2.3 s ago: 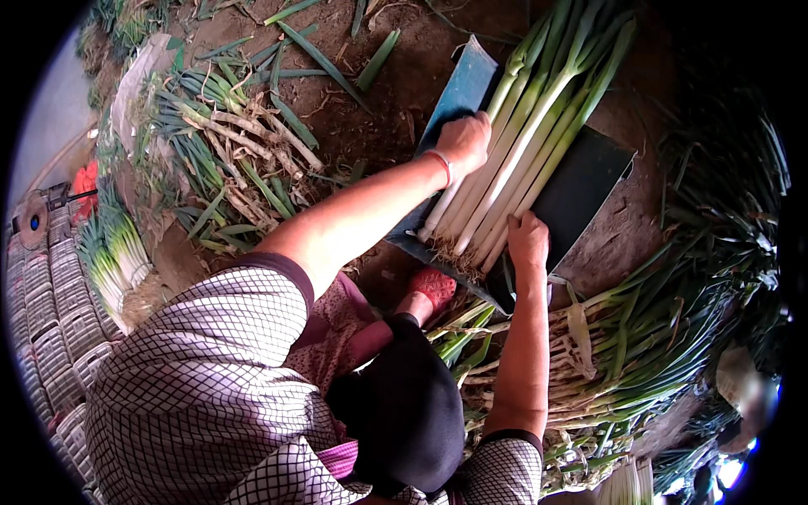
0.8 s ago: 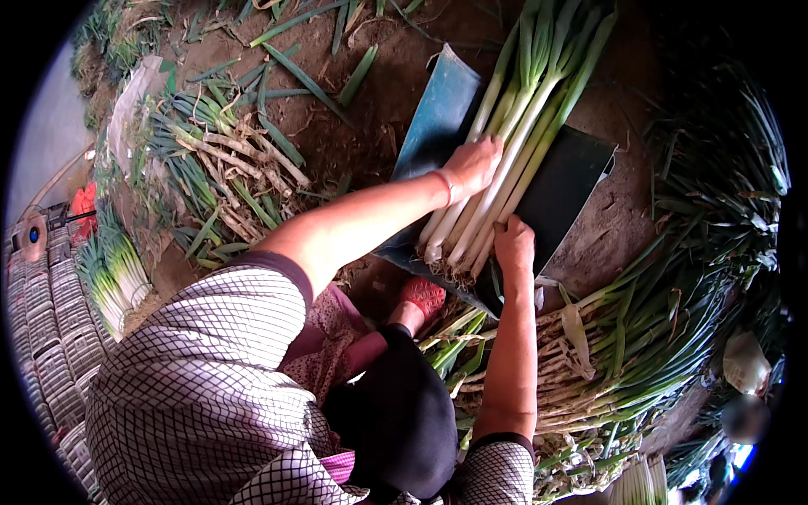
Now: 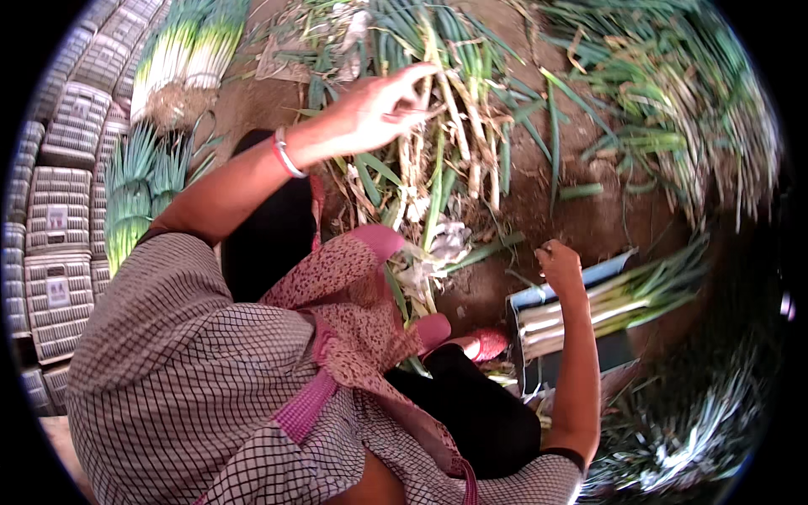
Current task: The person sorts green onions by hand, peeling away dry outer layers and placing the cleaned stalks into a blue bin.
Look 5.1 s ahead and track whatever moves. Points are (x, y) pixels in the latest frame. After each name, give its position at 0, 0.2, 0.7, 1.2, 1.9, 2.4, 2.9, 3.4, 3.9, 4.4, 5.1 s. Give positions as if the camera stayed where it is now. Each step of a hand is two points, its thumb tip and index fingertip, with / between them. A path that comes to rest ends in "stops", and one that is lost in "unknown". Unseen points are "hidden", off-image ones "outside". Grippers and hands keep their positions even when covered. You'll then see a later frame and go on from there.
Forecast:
long green onion with thick straight stalk: (452, 107) (452, 107) (452, 107) (464, 105) (426, 136) (447, 87) (480, 125) (402, 49) (356, 46) (343, 55) (331, 70)
left hand: (411, 116)/(429, 76) (351, 84)/(355, 37) (362, 81)/(378, 74) (324, 103)/(342, 104) (356, 93)/(383, 98) (342, 113)/(347, 123) (289, 201)/(289, 209) outside outside (167, 4)/outside outside
right hand: (537, 250)/(543, 248) (507, 182)/(516, 180) (445, 111)/(445, 115) (472, 166)/(487, 159) (340, 264)/(346, 257) (337, 239)/(346, 231) (396, 193)/(407, 194) (309, 129)/(330, 124) (356, 164)/(385, 154) (252, 100)/(262, 98) (291, 245)/(301, 240)

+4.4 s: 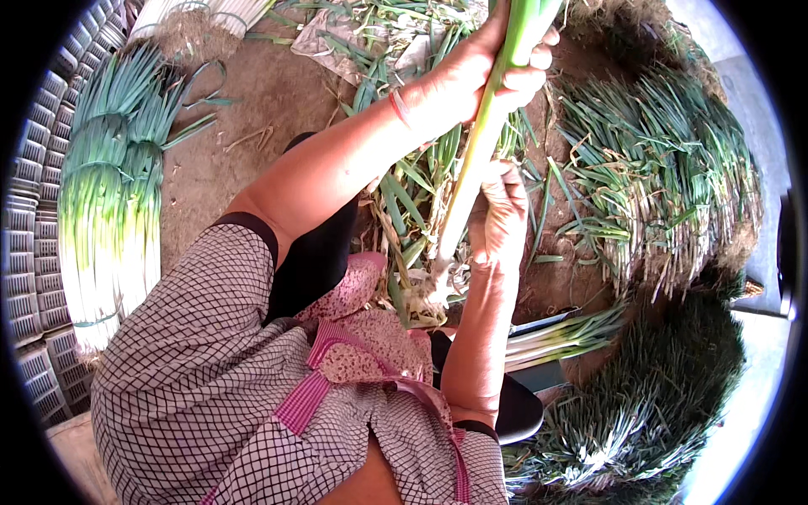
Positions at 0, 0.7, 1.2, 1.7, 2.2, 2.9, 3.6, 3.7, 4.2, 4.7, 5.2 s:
long green onion with thick straight stalk: (487, 126) (453, 127) (487, 120) (478, 121) (478, 121) (463, 122) (653, 291) (649, 323) (543, 320) (543, 329) hidden
left hand: (504, 1)/(547, 40) outside/(468, 1) (493, 7)/(500, 26) outside/(490, 19) outside/(491, 20) outside/(479, 23) (633, 252)/(649, 233) (618, 270)/(636, 256) (522, 208)/(536, 191) (512, 218)/(529, 199) (531, 118)/(521, 117)
right hand: (488, 171)/(486, 170) (440, 292)/(436, 285) (454, 201)/(487, 198) (484, 196)/(483, 195) (486, 195)/(488, 198) (507, 248)/(498, 252) (631, 299)/(647, 297) (632, 326)/(647, 328) (523, 320)/(520, 325) (530, 327)/(531, 332) (418, 221)/(432, 220)

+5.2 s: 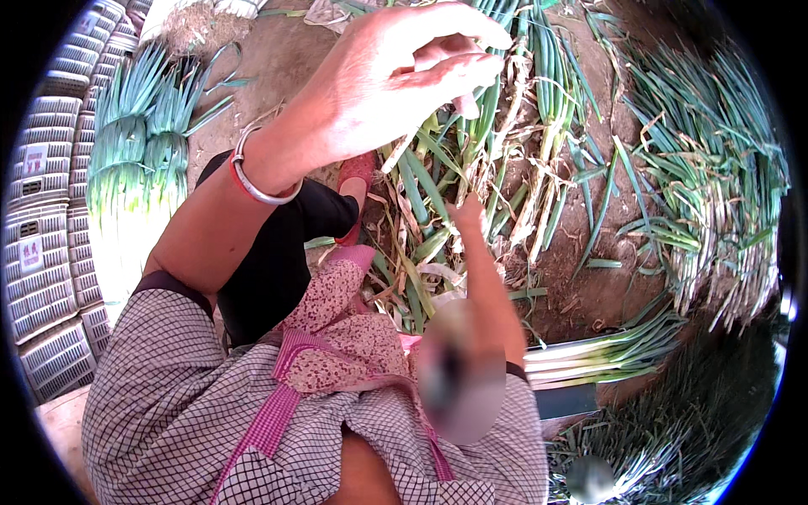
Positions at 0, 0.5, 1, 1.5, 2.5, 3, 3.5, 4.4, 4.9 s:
green onion with curved stalk: (484, 145) (529, 215) (482, 149) (452, 102) (519, 134) (450, 62) (462, 94) (430, 125) (450, 118)
left hand: (516, 53)/(506, 57) (512, 133)/(519, 149) (479, 43)/(530, 45) outside outside/(549, 43) outside outside outside outside
right hand: (447, 203)/(466, 202) (544, 227)/(540, 212) (505, 166)/(523, 155) (415, 279)/(430, 254) (450, 349)/(440, 319) (500, 268)/(524, 258) (525, 189)/(502, 182) (393, 245)/(481, 204) (472, 337)/(480, 338)

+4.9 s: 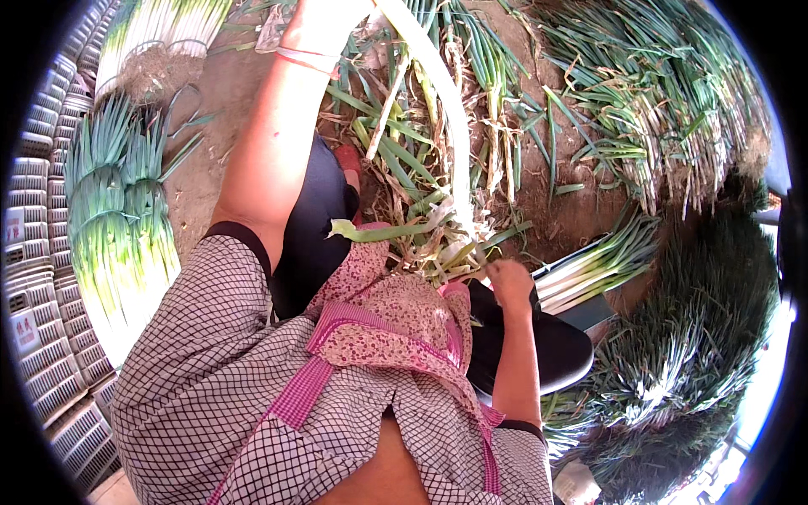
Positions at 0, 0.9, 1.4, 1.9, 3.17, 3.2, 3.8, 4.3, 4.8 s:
green onion with curved stalk: (442, 82) (422, 69) (618, 270) (593, 261) hidden hidden hidden hidden hidden
green onion with fanned leaves: hidden hidden hidden hidden (480, 100) (476, 92) (457, 61) (444, 39) (458, 46)
left hand: outside outside/(432, 3) (623, 196)/(616, 186) (500, 69)/(506, 62) (475, 33)/(486, 42) (481, 22)/(494, 31) outside outside outside
right hand: (490, 265)/(496, 266) (492, 268)/(513, 243) (589, 276)/(592, 281) (576, 222)/(580, 222) (472, 279)/(482, 256) (475, 265)/(484, 244) (443, 200)/(449, 194) (491, 151)/(495, 151) (466, 93)/(469, 45)

